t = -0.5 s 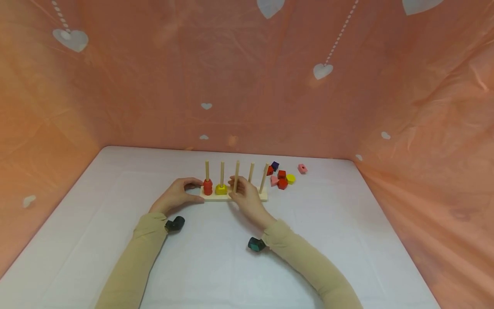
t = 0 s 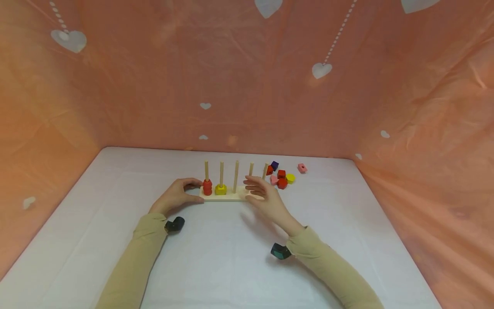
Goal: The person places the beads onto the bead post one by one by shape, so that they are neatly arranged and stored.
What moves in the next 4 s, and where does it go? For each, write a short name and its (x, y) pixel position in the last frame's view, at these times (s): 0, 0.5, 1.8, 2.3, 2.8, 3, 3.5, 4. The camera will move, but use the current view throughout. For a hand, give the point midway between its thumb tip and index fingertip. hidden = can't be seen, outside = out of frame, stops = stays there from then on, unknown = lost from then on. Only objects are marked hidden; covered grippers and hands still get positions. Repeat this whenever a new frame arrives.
yellow hexagonal bead: (290, 179) hidden (290, 178) (290, 178) (291, 181) (292, 181) (293, 167) (271, 148)
right hand: (243, 188) (275, 180) (286, 176) (286, 178) (285, 180) (286, 182) (289, 168) (266, 148)

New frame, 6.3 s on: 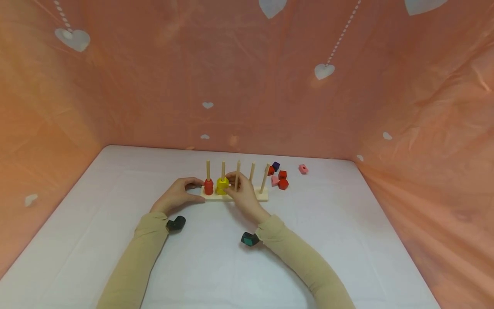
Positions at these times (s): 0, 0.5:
right hand: (222, 183) (237, 192)

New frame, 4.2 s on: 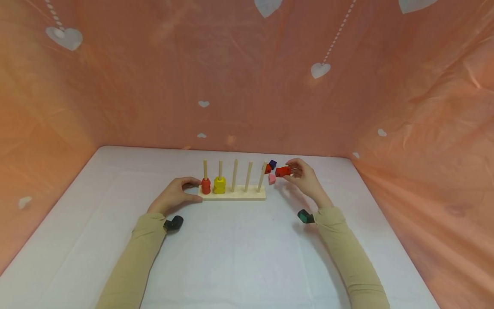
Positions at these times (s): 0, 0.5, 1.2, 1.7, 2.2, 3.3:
red hexagonal bead: (285, 171) (270, 150) (228, 155) (221, 157) (221, 168) (221, 177)
right hand: (282, 171) (267, 151) (225, 155) (218, 157) (221, 163) (233, 182)

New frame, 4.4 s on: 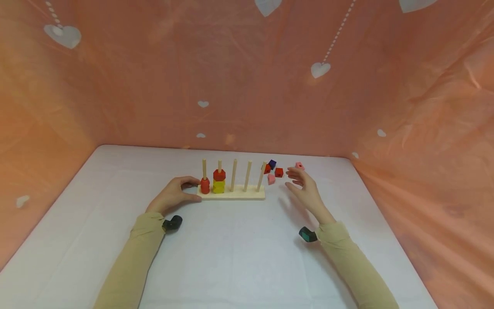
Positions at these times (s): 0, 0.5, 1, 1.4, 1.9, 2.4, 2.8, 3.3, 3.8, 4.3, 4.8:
red cube bead: (279, 173) (279, 173) (278, 172) (279, 173) (280, 176) (282, 170) (277, 154) (252, 147) (237, 156) (236, 161) (234, 170)
right hand: (284, 176) (280, 168) (277, 169) (276, 172) (277, 176) (279, 170) (275, 155) (250, 147) (234, 155) (232, 160) (232, 166)

